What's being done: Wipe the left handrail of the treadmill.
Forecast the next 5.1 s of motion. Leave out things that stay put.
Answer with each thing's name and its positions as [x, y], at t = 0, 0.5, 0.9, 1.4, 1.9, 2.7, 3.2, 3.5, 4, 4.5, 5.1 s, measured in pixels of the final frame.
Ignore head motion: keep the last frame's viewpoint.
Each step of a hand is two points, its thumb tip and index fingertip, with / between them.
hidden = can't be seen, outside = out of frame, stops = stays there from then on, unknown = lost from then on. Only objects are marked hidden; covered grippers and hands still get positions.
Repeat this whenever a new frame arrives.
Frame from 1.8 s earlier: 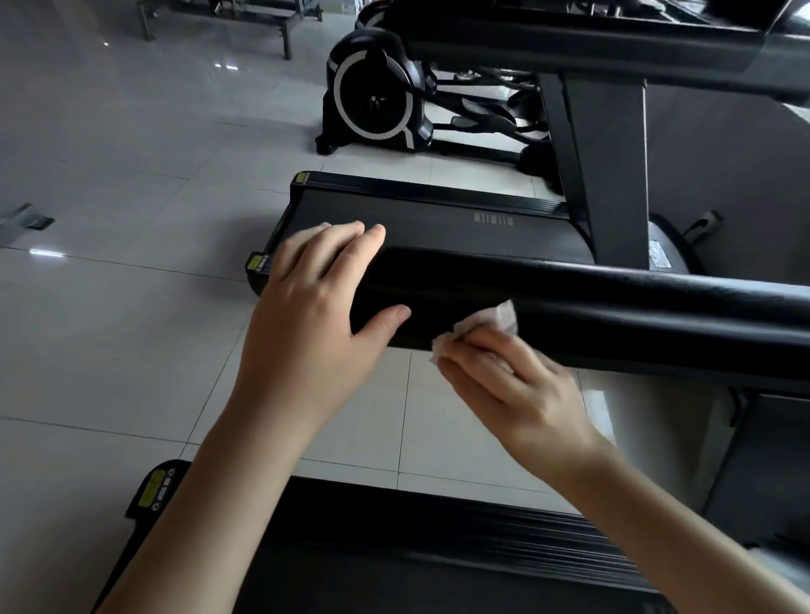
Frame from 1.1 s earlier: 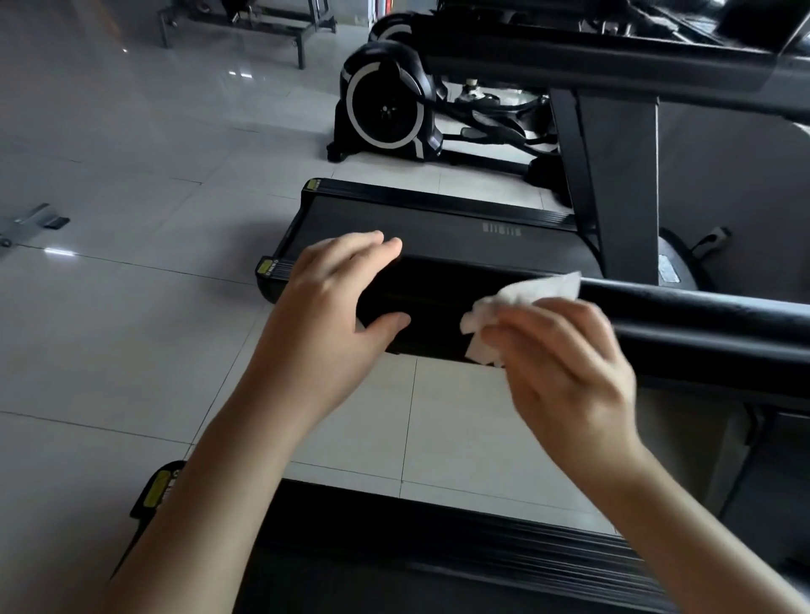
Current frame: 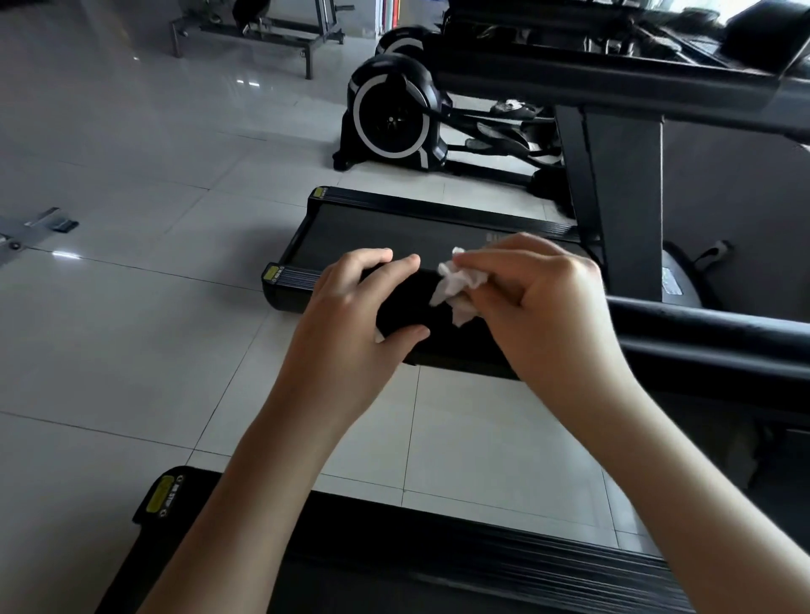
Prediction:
crumpled white wipe: [458, 284] [459, 304] [460, 307] [460, 312] [433, 281] [386, 305] [403, 309] [413, 310] [430, 314] [469, 310] [503, 297]
left hand: [416, 331]/[411, 256] [419, 329]/[408, 258] [415, 332]/[409, 257] [412, 332]/[398, 255] [409, 329]/[393, 249] [344, 275]/[385, 255] [345, 271]/[386, 254] [377, 274]/[386, 251] [383, 282]/[398, 241] [385, 282]/[408, 252] [412, 317]/[411, 277]
right hand: [473, 273]/[452, 259] [486, 290]/[459, 275] [489, 292]/[450, 277] [479, 313]/[464, 273] [444, 258]/[440, 274] [408, 301]/[390, 294] [419, 360]/[398, 346] [453, 370]/[430, 359] [462, 305]/[445, 277] [489, 301]/[488, 273] [540, 289]/[527, 281]

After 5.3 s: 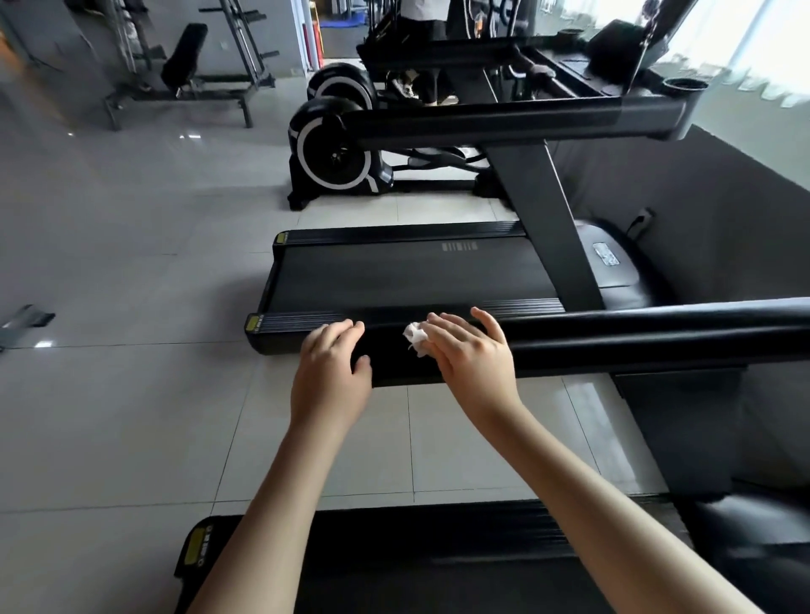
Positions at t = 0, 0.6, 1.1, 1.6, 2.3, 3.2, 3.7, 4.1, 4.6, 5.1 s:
crumpled white wipe: [415, 337] [417, 339] [416, 339] [413, 363] [372, 368] [371, 375] [380, 372] [389, 367] [420, 367] [448, 375]
left hand: [356, 357]/[356, 323] [342, 357]/[357, 316] [330, 360]/[354, 326] [331, 341]/[362, 328] [340, 344]/[362, 327] [339, 338]/[364, 326] [338, 337]/[364, 326] [338, 340]/[364, 325] [363, 346]/[367, 328] [367, 341]/[380, 317]
right hand: [436, 330]/[427, 320] [435, 337]/[429, 327] [435, 340]/[426, 329] [418, 371]/[409, 352] [365, 368]/[367, 356] [366, 374]/[357, 367] [374, 370]/[362, 362] [386, 366]/[378, 355] [424, 367]/[407, 363] [448, 372]/[444, 368]

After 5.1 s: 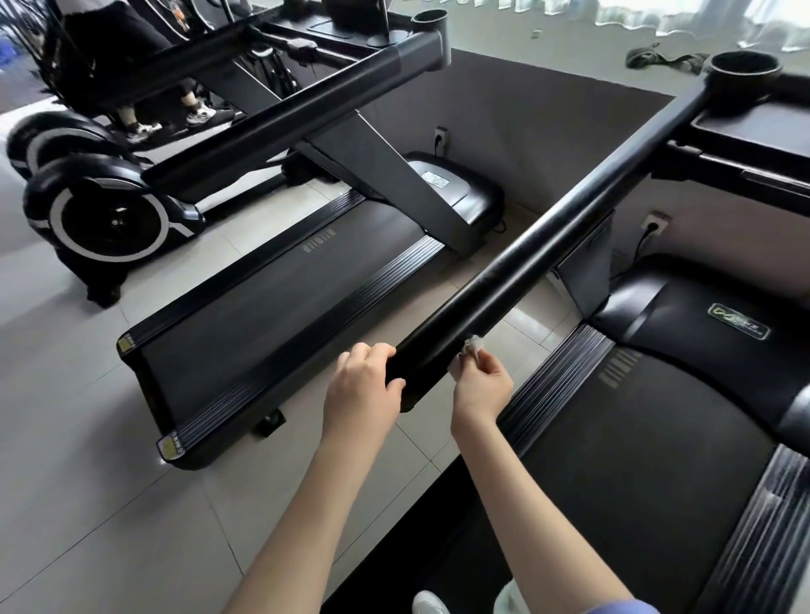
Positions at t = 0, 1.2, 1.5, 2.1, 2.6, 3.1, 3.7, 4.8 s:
crumpled white wipe: [468, 349] [487, 327] [499, 320] [520, 293] [521, 298] [527, 283] [549, 271] [573, 243]
left hand: [397, 371]/[388, 345] [457, 329]/[445, 299] [463, 315]/[445, 303] [465, 312]/[451, 290] [468, 311]/[450, 293] [469, 311]/[448, 296] [479, 289]/[459, 281] [536, 247]/[514, 240]
right hand: [468, 347]/[460, 347] [487, 322]/[484, 322] [501, 314]/[497, 315] [518, 290]/[511, 289] [523, 292]/[514, 296] [527, 278]/[523, 282] [547, 266]/[545, 274] [576, 235]/[566, 238]

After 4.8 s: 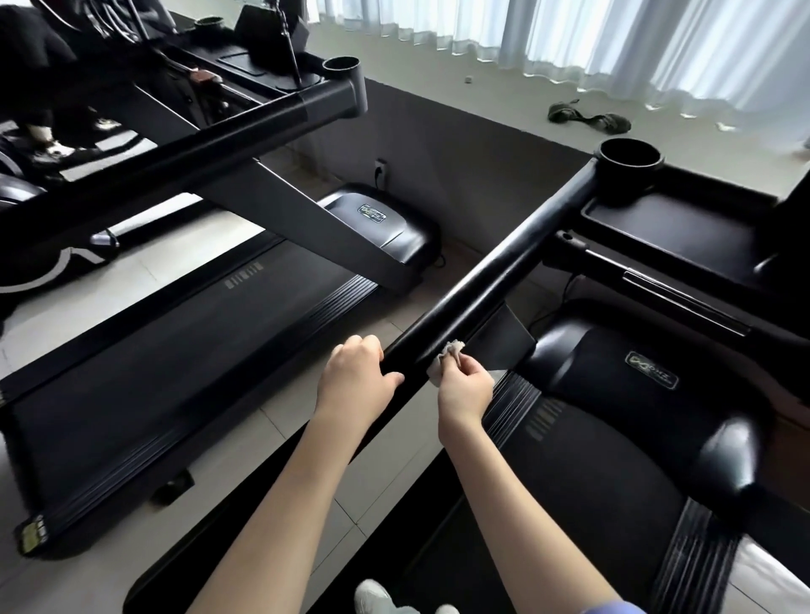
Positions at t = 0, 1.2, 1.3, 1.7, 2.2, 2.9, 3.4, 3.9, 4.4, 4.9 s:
crumpled white wipe: [445, 357] [469, 327] [466, 341] [473, 336] [479, 312] [495, 301] [515, 284] [511, 289] [513, 291] [526, 271]
left hand: [400, 367]/[377, 356] [408, 362]/[387, 338] [410, 359]/[387, 340] [413, 350]/[385, 342] [454, 327]/[436, 292] [450, 325]/[433, 300] [452, 321]/[432, 301] [455, 317]/[431, 301] [472, 290]/[450, 275] [477, 294]/[459, 277]
right hand: [449, 347]/[438, 353] [474, 319]/[457, 330] [472, 331]/[457, 338] [479, 326]/[465, 335] [481, 310]/[470, 313] [499, 295]/[495, 300] [515, 279]/[513, 279] [513, 278]/[517, 284] [511, 282]/[518, 283] [527, 269]/[524, 269]

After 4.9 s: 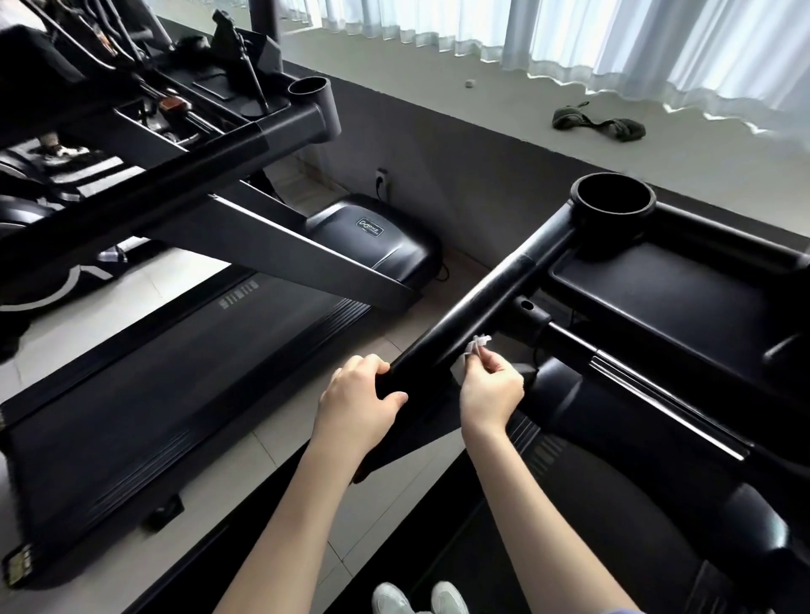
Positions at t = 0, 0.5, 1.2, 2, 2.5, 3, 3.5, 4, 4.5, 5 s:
crumpled white wipe: [473, 349] [492, 332] [492, 326] [521, 279] [541, 269] [544, 256] [575, 226] [562, 246] [567, 260] [572, 258]
left hand: [403, 388]/[387, 362] [404, 387]/[386, 364] [409, 381]/[397, 350] [442, 364]/[436, 330] [468, 329]/[465, 302] [510, 287]/[508, 271] [514, 280]/[514, 266] [512, 279]/[512, 264] [536, 266]/[536, 246] [538, 269]/[536, 249]
right hand: [473, 348]/[473, 345] [491, 328]/[485, 328] [495, 327]/[495, 322] [525, 275]/[516, 280] [548, 273]/[542, 271] [548, 261]/[545, 264] [581, 235]/[580, 240] [564, 256]/[560, 251] [570, 268]/[570, 269] [583, 274]/[576, 268]

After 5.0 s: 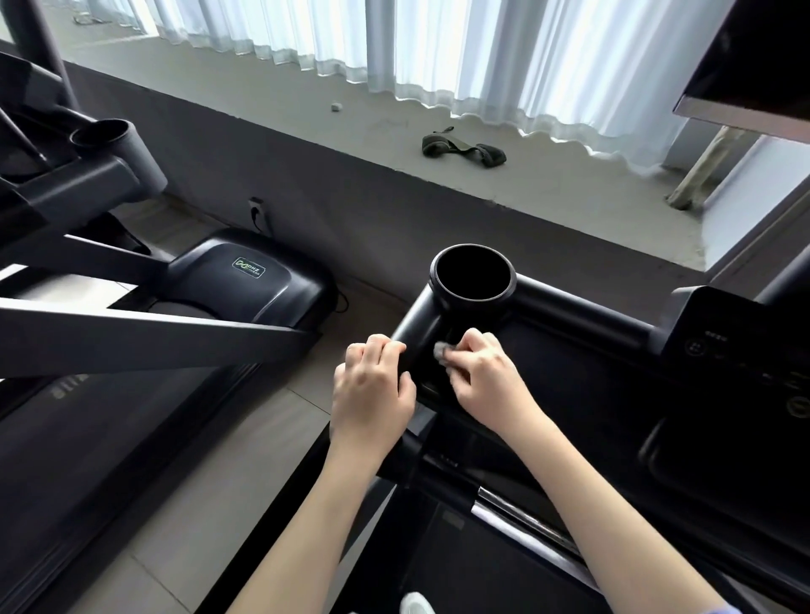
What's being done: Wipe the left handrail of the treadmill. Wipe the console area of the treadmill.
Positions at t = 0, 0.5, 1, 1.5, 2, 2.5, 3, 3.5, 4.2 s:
crumpled white wipe: [442, 352] [452, 341] [434, 366] [464, 358] [475, 340] [514, 321] [481, 354] [497, 370] [511, 385]
left hand: [403, 379]/[398, 354] [402, 380]/[396, 352] [401, 382]/[394, 352] [404, 389]/[399, 355] [440, 383]/[430, 378] [438, 381]/[430, 378] [438, 380]/[430, 375] [436, 379]/[430, 373] [452, 386]/[446, 378]
right hand: [455, 370]/[447, 364] [463, 353]/[458, 351] [442, 378]/[434, 379] [472, 374]/[470, 373] [488, 355]/[482, 351] [523, 330]/[523, 331] [493, 361]/[482, 361] [505, 374]/[499, 375] [520, 394]/[509, 392]

